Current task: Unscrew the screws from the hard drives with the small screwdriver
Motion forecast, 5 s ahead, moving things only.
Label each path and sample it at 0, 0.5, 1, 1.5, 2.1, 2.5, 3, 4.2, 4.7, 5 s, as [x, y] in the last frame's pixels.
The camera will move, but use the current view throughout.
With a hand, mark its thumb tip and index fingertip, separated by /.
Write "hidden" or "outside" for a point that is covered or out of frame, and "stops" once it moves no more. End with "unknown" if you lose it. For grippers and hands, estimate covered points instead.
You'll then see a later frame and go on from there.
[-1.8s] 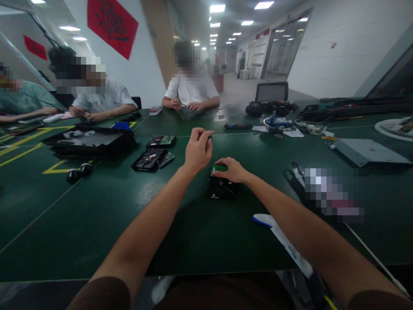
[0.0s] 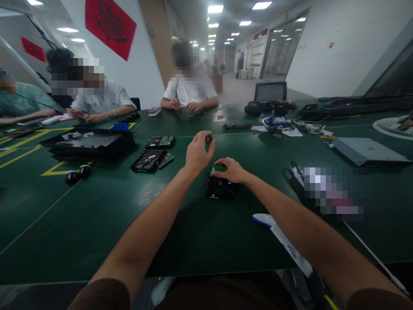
left hand: [213, 141]/[212, 134] [213, 143]/[216, 134] [217, 144]/[211, 134] [211, 142]/[214, 134] [215, 143]/[213, 135] [214, 143]/[219, 135] [214, 141]/[212, 135] [214, 140]/[212, 136] [214, 135]/[210, 137] [208, 130]/[209, 140]

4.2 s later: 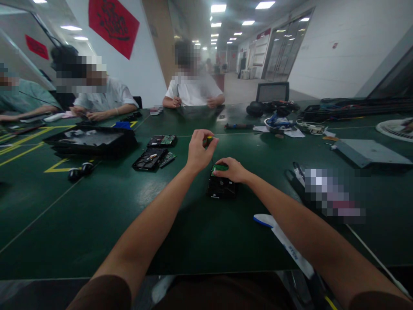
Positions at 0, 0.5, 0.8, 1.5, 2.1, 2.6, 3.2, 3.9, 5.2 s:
left hand: [216, 139]/[214, 136] [217, 135]/[212, 136] [210, 130]/[211, 139] [217, 137]/[217, 142] [218, 135]/[217, 142] [214, 136]/[215, 140] stops

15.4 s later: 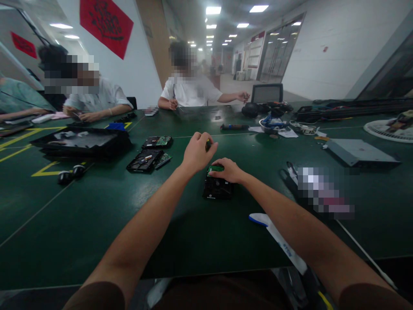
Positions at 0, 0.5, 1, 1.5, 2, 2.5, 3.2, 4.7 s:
small black and yellow screwdriver: [208, 147] [208, 146] [208, 145] [210, 144] [207, 143] [206, 143] [204, 141] [230, 144]
left hand: [214, 144]/[213, 143] [212, 144]/[215, 138] [210, 144]/[213, 128] [210, 145]/[214, 131] [212, 143]/[210, 135] [208, 143]/[209, 134] [207, 140]/[207, 131] [226, 154]/[210, 146]
right hand: [209, 173]/[212, 166] [209, 174]/[212, 166] [209, 173]/[211, 166] [209, 173]/[212, 166] [209, 173]/[212, 166] [209, 173]/[211, 167] [209, 172]/[212, 165] [232, 148]/[229, 140]

